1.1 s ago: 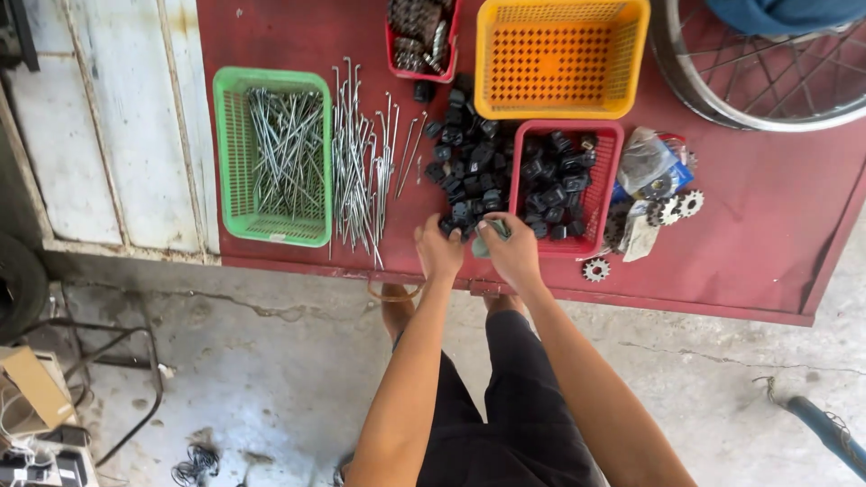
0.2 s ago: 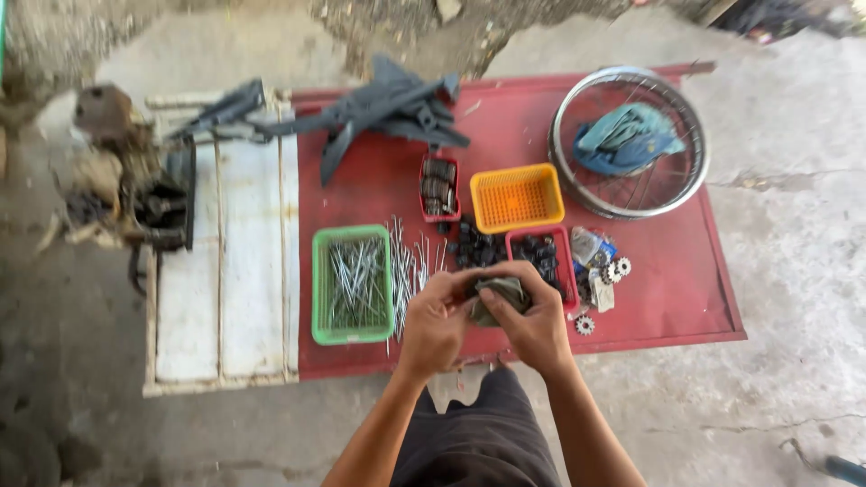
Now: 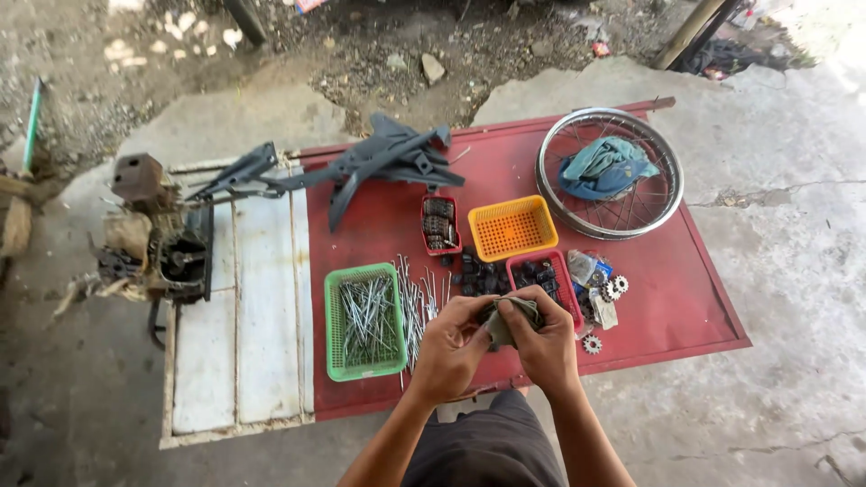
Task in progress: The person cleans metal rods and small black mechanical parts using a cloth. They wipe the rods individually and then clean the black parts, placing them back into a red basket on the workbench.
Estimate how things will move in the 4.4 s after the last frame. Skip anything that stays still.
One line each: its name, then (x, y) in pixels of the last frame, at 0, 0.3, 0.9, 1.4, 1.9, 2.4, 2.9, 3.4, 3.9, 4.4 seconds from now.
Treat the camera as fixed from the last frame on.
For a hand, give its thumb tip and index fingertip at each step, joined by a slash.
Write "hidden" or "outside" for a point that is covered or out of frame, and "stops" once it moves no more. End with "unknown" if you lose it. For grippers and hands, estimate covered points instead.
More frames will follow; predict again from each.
gray-green cloth: (511, 319) (526, 301) (555, 227) (515, 263) (561, 246) (535, 281) (528, 284) (548, 270) (508, 279) (514, 303)
small black mechanical part: (484, 314) (497, 300) (530, 263) (490, 266) (532, 247) (502, 279) (493, 272) (517, 275) (476, 275) (485, 291)
left hand: (495, 332)/(500, 301) (516, 327)/(517, 299) (548, 268)/(526, 244) (507, 278)/(491, 237) (546, 258)/(535, 215) (516, 287)/(515, 257) (513, 292)/(499, 250) (538, 295)/(530, 242) (486, 290)/(487, 259) (494, 307)/(501, 277)
right hand: (504, 308)/(502, 305) (515, 285)/(513, 282) (572, 218)/(547, 203) (506, 278)/(500, 239) (554, 259)/(546, 242) (528, 291)/(520, 268) (514, 292)/(515, 269) (539, 294)/(532, 258) (497, 296)/(485, 266) (501, 312)/(494, 285)

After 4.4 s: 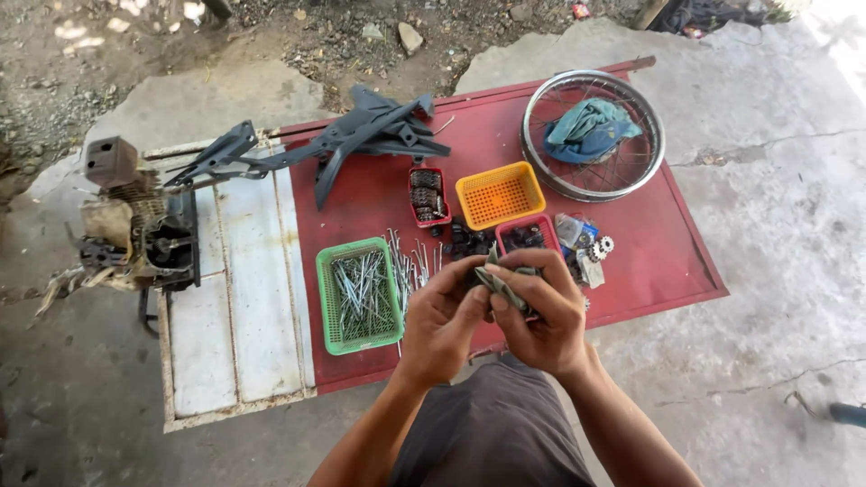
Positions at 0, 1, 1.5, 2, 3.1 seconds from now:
gray-green cloth: (505, 287) (627, 285) (509, 288) (491, 297) (586, 265)
small black mechanical part: (475, 277) (571, 290) (474, 287) (464, 273) (532, 271)
left hand: (485, 292)/(490, 262) (601, 299)/(593, 268) (497, 302)/(497, 268) (472, 289)/(466, 256) (537, 281)/(527, 251)
right hand: (492, 296)/(484, 271) (626, 298)/(595, 286) (502, 304)/(486, 277) (473, 308)/(481, 270) (587, 274)/(578, 242)

